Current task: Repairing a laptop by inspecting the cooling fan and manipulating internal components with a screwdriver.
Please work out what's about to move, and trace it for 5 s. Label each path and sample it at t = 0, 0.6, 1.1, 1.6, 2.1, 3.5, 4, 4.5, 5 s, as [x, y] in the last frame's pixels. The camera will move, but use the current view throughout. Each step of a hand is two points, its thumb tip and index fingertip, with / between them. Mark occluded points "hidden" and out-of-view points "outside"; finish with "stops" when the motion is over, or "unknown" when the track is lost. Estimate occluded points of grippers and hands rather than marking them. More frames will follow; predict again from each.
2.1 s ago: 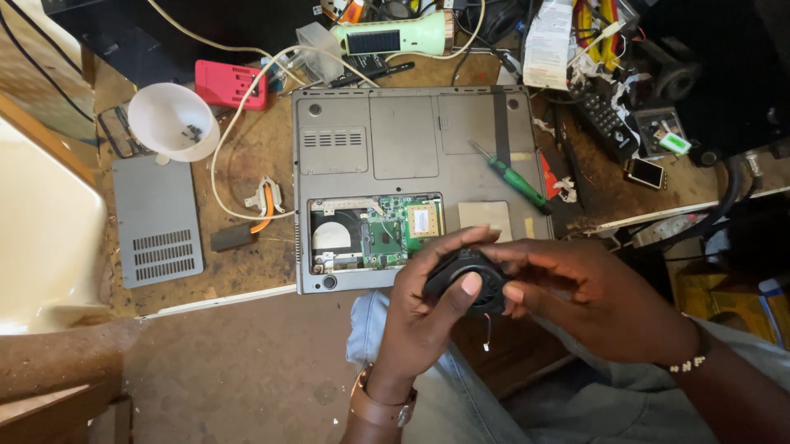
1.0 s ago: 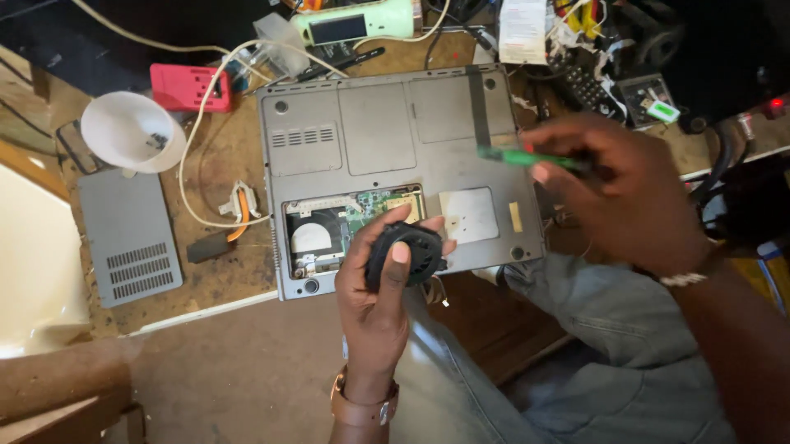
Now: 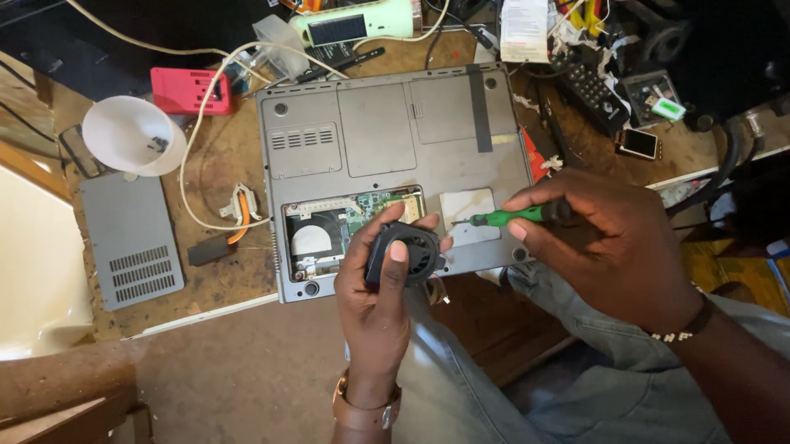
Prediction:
black laptop cooling fan: [405, 255] [416, 259] [416, 261] [375, 252] [377, 253] [445, 277] stops
green-handled screwdriver: [518, 216] [518, 215] [511, 223] [506, 232] [495, 235] [539, 217] stops
left hand: [401, 249]/[399, 211] [419, 274]/[427, 223] [421, 276]/[430, 229] [369, 253]/[365, 212] [372, 254]/[368, 212] [445, 265]/[461, 238] stops
right hand: [513, 225]/[507, 208] [518, 224]/[517, 205] [515, 230]/[510, 210] [501, 239]/[497, 219] [496, 245]/[492, 227] [562, 215]/[544, 201] [558, 220]/[545, 200] [556, 221]/[548, 202] [557, 228]/[548, 203]

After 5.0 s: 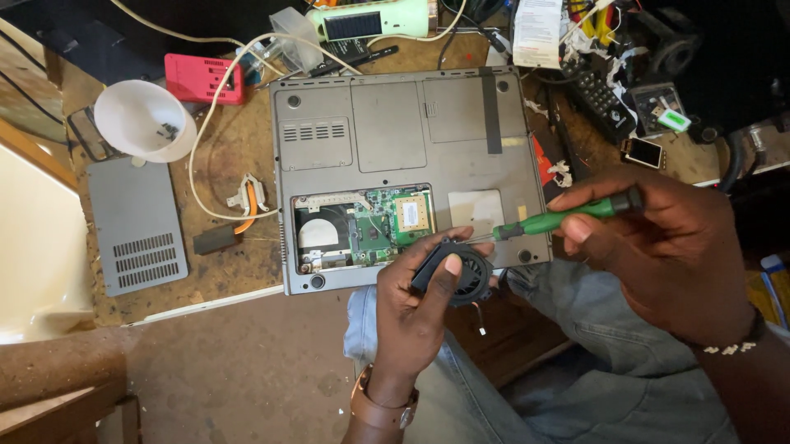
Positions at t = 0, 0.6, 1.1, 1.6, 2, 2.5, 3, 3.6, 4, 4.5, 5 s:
green-handled screwdriver: [557, 220] [557, 227] [557, 233] [556, 236] [557, 245] [556, 249] [553, 248] [550, 248] [550, 248] [549, 255] [548, 255]
left hand: [455, 259]/[469, 234] [459, 258]/[467, 231] [462, 255]/[464, 227] [460, 257]/[465, 227] [465, 254]/[464, 224] [465, 254]/[460, 225] stops
right hand: [569, 228]/[561, 203] [565, 238]/[561, 211] [566, 240]/[560, 215] [559, 245]/[556, 219] [559, 256]/[552, 229] [553, 263]/[544, 238] [552, 262]/[540, 232] [552, 262]/[541, 232] [554, 266]/[543, 231] [543, 274]/[545, 238] [543, 270]/[529, 215]

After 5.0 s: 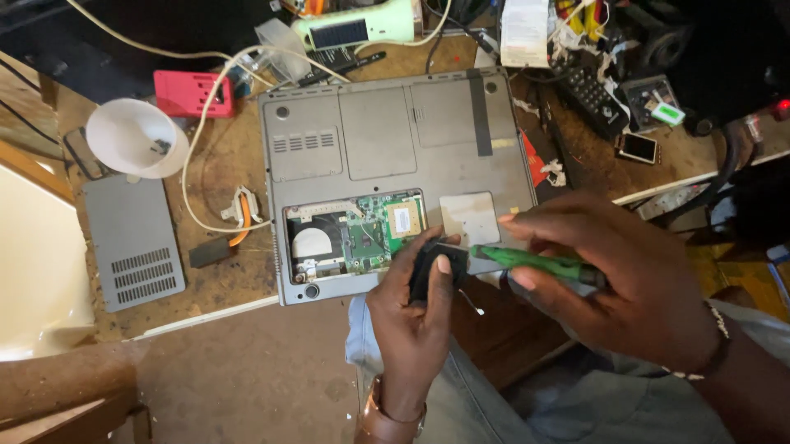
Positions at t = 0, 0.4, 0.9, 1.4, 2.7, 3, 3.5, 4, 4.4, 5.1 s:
green-handled screwdriver: [528, 260] [529, 259] [528, 259] [529, 254] [527, 254] [528, 255] [526, 257] [521, 260] [519, 264] [512, 264]
right hand: [523, 275]/[508, 220] [525, 265]/[502, 223] [524, 266]/[512, 235] [534, 255]/[516, 227] [520, 261]/[521, 235] [522, 269]/[513, 235] [512, 260]/[512, 231] [509, 267]/[504, 246] [498, 275]/[502, 260] [496, 274]/[502, 276]

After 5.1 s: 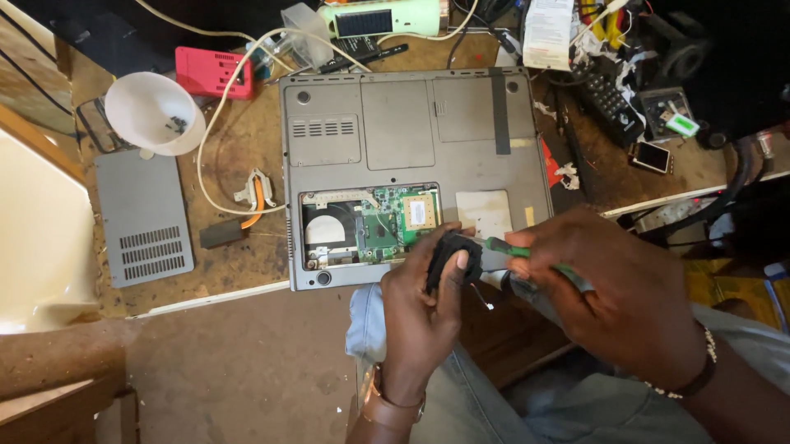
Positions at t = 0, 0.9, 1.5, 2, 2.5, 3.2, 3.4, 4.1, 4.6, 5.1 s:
black laptop cooling fan: [454, 261] [436, 255] [420, 248] [409, 248] [406, 247] [406, 248] [413, 249] [416, 256] stops
green-handled screwdriver: [536, 258] [510, 249] [555, 218] [542, 222] [542, 221] [569, 230] [578, 230] [557, 237] [547, 239] [546, 237]
left hand: [459, 253]/[462, 229] [433, 244]/[450, 229] [441, 246]/[398, 237] [405, 241]/[408, 212] [405, 241]/[407, 206] [431, 245]/[401, 216] [427, 248]/[412, 218] [433, 248]/[419, 227] stops
right hand: [519, 267]/[524, 269] [500, 263]/[542, 284] [549, 219]/[543, 204] [536, 230]/[530, 213] [535, 230]/[531, 211] [584, 236]/[568, 213] [599, 237]/[573, 208] [575, 243]/[554, 215] [564, 250]/[540, 223] [563, 248]/[539, 221]

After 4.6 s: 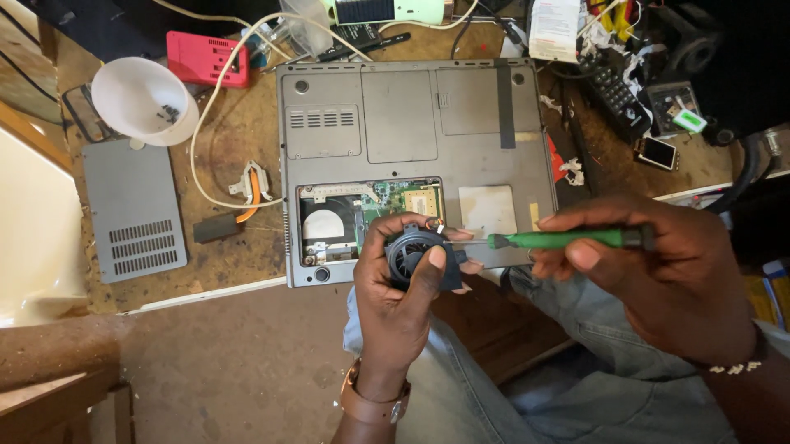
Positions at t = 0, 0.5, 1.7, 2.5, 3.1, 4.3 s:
green-handled screwdriver: [558, 239] [557, 238] [552, 254] [547, 265] [549, 265] [536, 282]
right hand: [576, 252]/[550, 223] [576, 249]/[550, 220] [559, 266]/[544, 234] [549, 278]/[536, 250] [552, 281]/[536, 250] [534, 307]/[517, 269]

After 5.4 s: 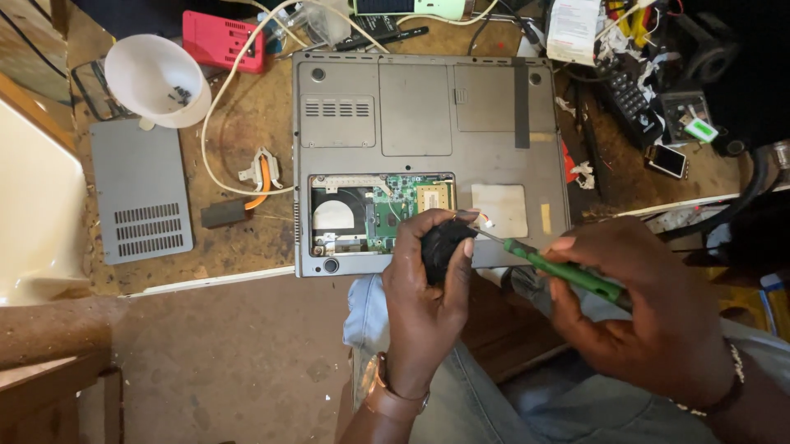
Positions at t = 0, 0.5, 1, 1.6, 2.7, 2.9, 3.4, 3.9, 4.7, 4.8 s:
green-handled screwdriver: [558, 268] [559, 261] [560, 257] [558, 259] [547, 261] [542, 260] [547, 256] [542, 258] [576, 237] [574, 235]
left hand: [466, 242]/[451, 217] [465, 240]/[457, 218] [464, 239]/[455, 217] [464, 240]/[452, 221] [460, 241]/[451, 222] [458, 240]/[446, 221] [462, 242]/[452, 222] [458, 241]/[449, 222] [453, 235]/[427, 211] [453, 237]/[427, 212]
right hand: [556, 288]/[556, 241] [558, 282]/[558, 231] [556, 279]/[569, 218] [547, 268]/[565, 233] [532, 265]/[524, 251] [524, 265]/[523, 257] [525, 267]/[523, 239] [512, 266]/[526, 258] [560, 245]/[557, 225] [556, 246]/[554, 226]

